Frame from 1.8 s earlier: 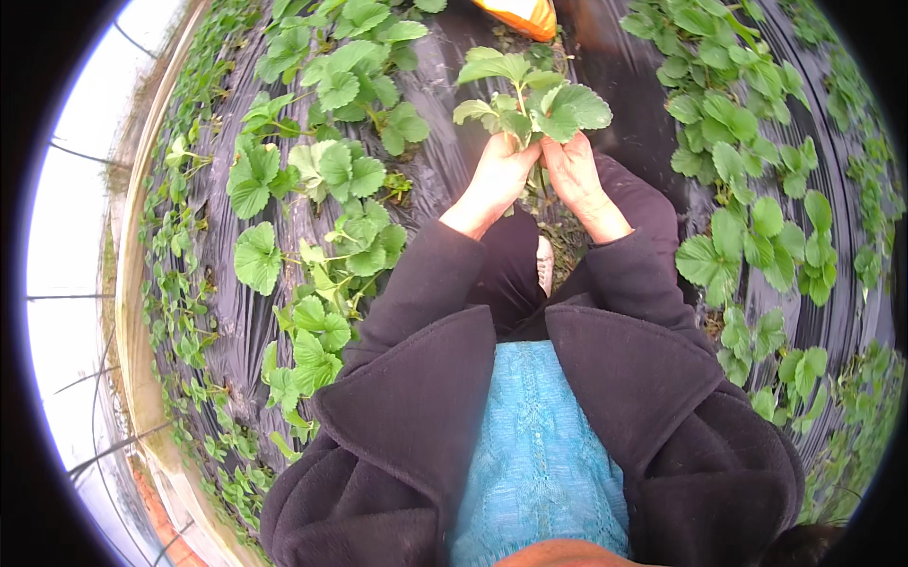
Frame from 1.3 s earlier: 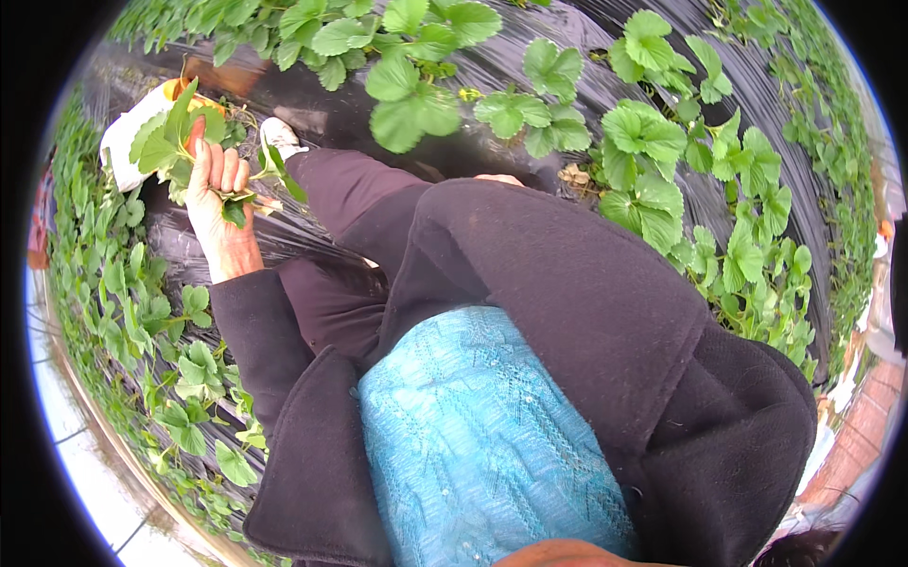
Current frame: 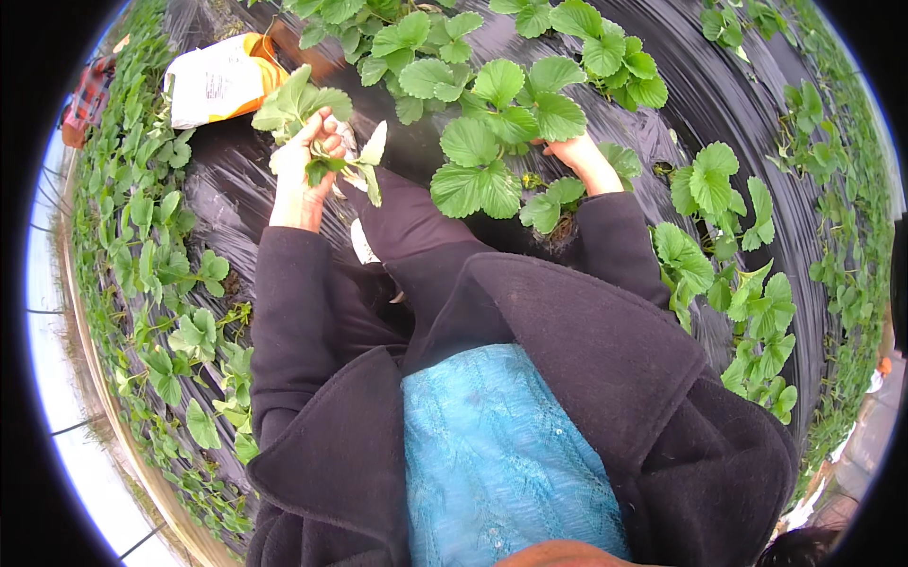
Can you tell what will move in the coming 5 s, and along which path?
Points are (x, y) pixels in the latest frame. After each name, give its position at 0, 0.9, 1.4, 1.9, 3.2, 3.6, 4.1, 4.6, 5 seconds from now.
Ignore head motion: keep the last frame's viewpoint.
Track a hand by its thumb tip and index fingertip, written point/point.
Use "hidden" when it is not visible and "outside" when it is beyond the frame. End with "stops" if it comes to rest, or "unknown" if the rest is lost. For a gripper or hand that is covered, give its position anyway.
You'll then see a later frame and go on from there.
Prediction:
bunch of strawberry leaves: (312, 128) (375, 98) (332, 81) (346, 69) (336, 75) (271, 101) stops
left hand: (318, 116)/(330, 111) (387, 89)/(398, 98) (336, 72)/(353, 74) (342, 59)/(364, 44) (341, 81)/(341, 70) (273, 87)/(280, 84) stops
right hand: (540, 125)/(532, 116) (498, 140)/(494, 140) (510, 97)/(510, 108) (440, 37)/(443, 54) (352, 80)/(356, 76) (464, 1)/outside (426, 41)/(454, 14) (424, 34)/(429, 33) (467, 10)/(473, 8)

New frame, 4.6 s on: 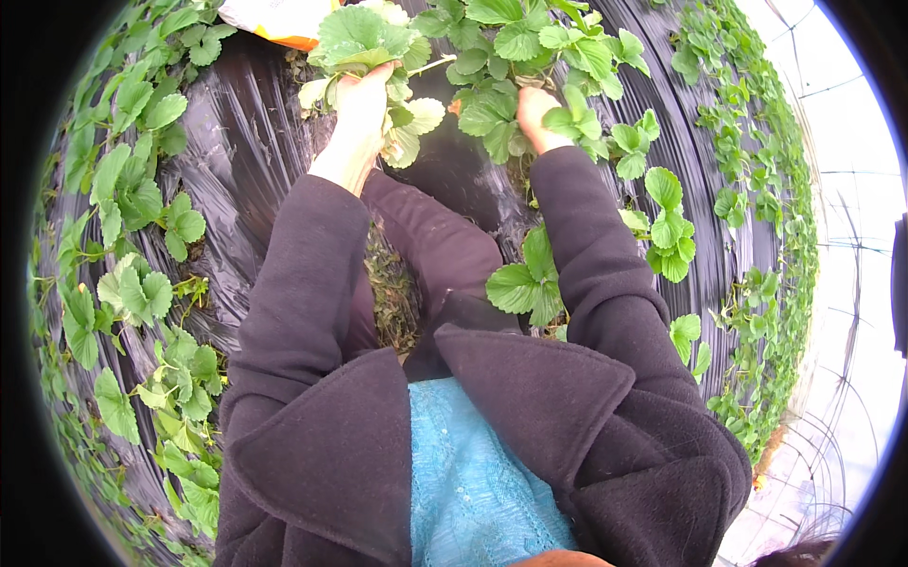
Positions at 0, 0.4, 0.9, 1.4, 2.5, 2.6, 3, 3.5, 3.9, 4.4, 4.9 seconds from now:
bunch of strawberry leaves: (369, 68) (368, 72) (358, 69) (339, 73) (357, 71) (359, 74) (368, 68) (367, 75) (316, 70) (307, 83) (325, 81)
left hand: (390, 60)/(396, 59) (392, 61)/(399, 62) (375, 63)/(381, 64) (357, 60)/(365, 61) (369, 65)/(376, 68) (369, 67)/(377, 69) (381, 64)/(387, 67) (387, 69)/(386, 65) (337, 62)/(339, 62) (312, 60)/(315, 63) (325, 58)/(328, 60)
right hand: (523, 98)/(524, 98) (573, 103)/(575, 103) (536, 112)/(529, 107) (548, 114)/(542, 104) (496, 92)/(490, 84) (509, 96)/(500, 89) (482, 28)/(481, 25) (453, 115)/(453, 99) (386, 107)/(389, 84) (493, 88)/(499, 84) (504, 101)/(504, 95)

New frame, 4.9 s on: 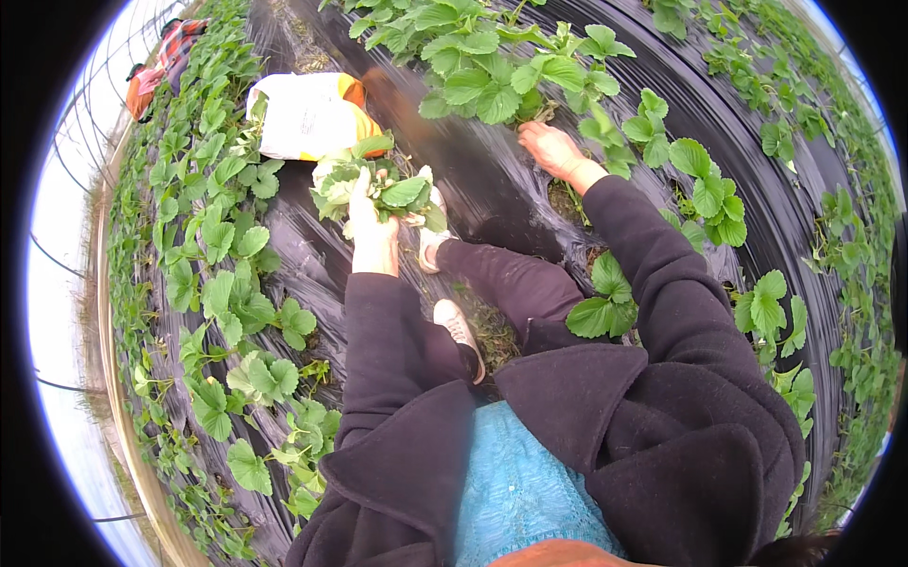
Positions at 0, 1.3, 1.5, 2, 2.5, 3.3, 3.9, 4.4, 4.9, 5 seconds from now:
bunch of strawberry leaves: (372, 187) (380, 184) (375, 187) (379, 187) (384, 185) (384, 186) (359, 190) (364, 281) (374, 333) (377, 332)
left hand: (362, 170)/(366, 170) (378, 166)/(379, 165) (374, 168)/(374, 166) (378, 166)/(378, 165) (381, 164)/(382, 162) (382, 163)/(384, 161) (363, 173)/(362, 164) (365, 301)/(362, 293) (365, 346)/(368, 325) (367, 343)/(365, 324)
right hand: (524, 144)/(522, 139) (531, 101)/(533, 100) (544, 80)/(548, 81) (533, 103)/(542, 93) (523, 118)/(517, 107) (521, 77)/(526, 80) (389, 197)/(381, 164) (528, 228)/(513, 212) (567, 207)/(546, 219) (567, 206)/(549, 213)

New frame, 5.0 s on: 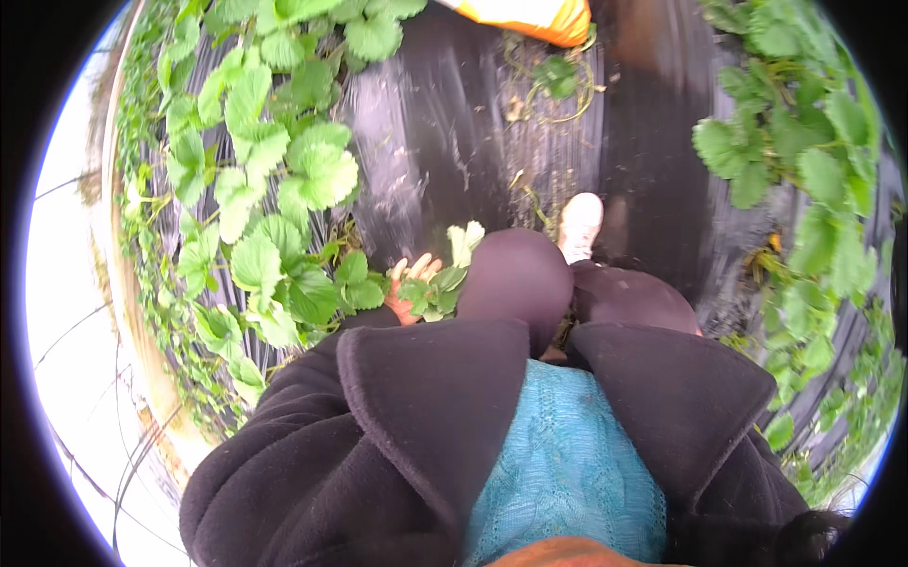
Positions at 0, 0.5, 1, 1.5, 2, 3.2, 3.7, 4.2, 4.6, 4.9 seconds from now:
white and orange plastic bag: (525, 16) (525, 16) (525, 16) (525, 16) outside outside outside stops
bunch of strawberry leaves: (443, 281) (394, 214) (326, 119) outside hidden hidden hidden hidden hidden hidden
left hand: (425, 287)/(433, 264) (438, 241)/(440, 225) (355, 150)/(355, 137) outside outside unknown
right hand: (700, 329)/(684, 316) (715, 320)/(712, 295) (734, 245)/(731, 228) (742, 145)/(738, 125) outside (827, 182)/(820, 171) (834, 196)/(822, 178) (751, 167)/(761, 159) (747, 147)/(753, 140) (743, 167)/(747, 156)

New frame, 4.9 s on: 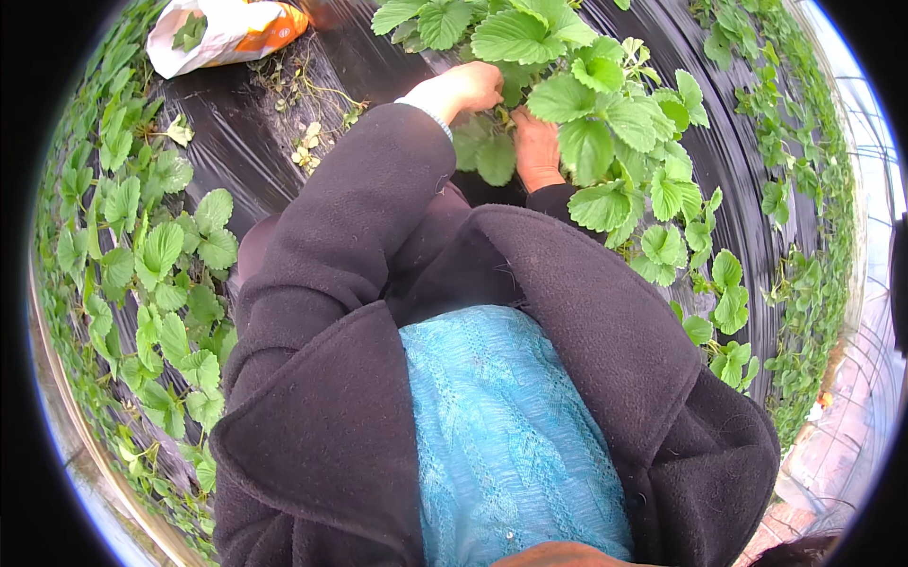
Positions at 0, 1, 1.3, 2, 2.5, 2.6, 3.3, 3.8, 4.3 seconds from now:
bunch of long-stemmed strawberry leaves: hidden hidden hidden hidden hidden hidden (514, 25) (459, 55) (448, 53)
left hand: (497, 102)/(494, 94) (511, 71)/(512, 66) (505, 48)/(497, 45) (482, 28)/(488, 50) (468, 44)/(479, 51) (471, 49)/(481, 57) (497, 67)/(504, 70) (477, 72)/(479, 63) (466, 56)/(466, 49)
right hand: (522, 126)/(519, 116) (498, 111)/(505, 103) (491, 99)/(495, 92) (471, 61)/(475, 56) (592, 65)/(576, 64) (592, 69)/(575, 69) (535, 112)/(542, 94) (554, 115)/(552, 106) (534, 75)/(531, 85)

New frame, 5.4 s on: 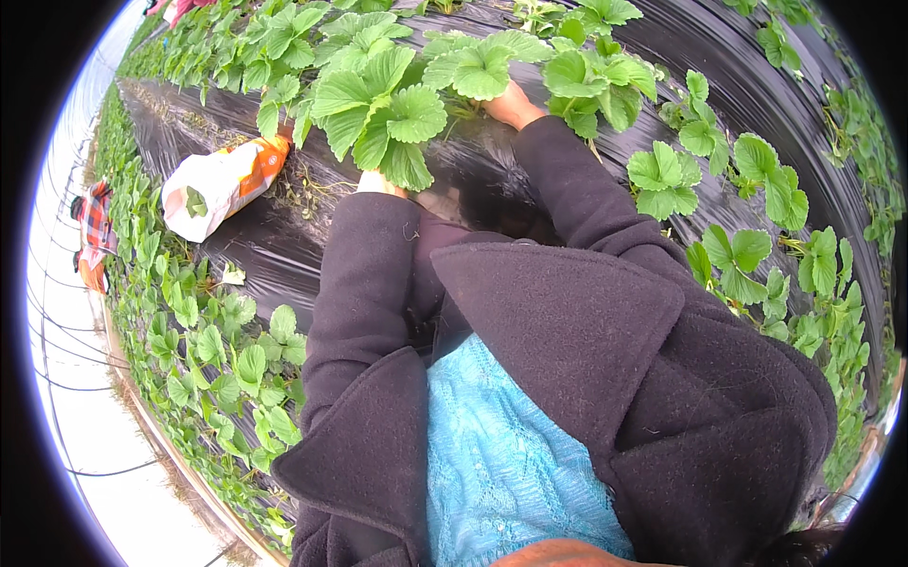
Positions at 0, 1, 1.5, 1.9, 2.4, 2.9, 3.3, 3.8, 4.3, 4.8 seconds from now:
bunch of long-stemmed strawberry leaves: (375, 116) (381, 108) (227, 209) (240, 236) (241, 232) (245, 233) (245, 232) (242, 224) (244, 223) (258, 226)
left hand: (383, 115)/(384, 107) (383, 117)/(383, 109) (267, 210)/(280, 168) (253, 222)/(261, 221) (257, 226)/(265, 222) (260, 224)/(267, 216) (261, 223)/(269, 217) (262, 222)/(270, 215) (265, 220)/(273, 214) (282, 206)/(290, 198)
right hand: (473, 96)/(477, 92) (521, 81)/(514, 88) (314, 203)/(316, 185) (394, 101)/(391, 104) (451, 98)/(441, 79) (438, 123)/(434, 113) (416, 156)/(414, 150) (413, 95)/(424, 80) (422, 104)/(427, 103) (309, 214)/(306, 200)

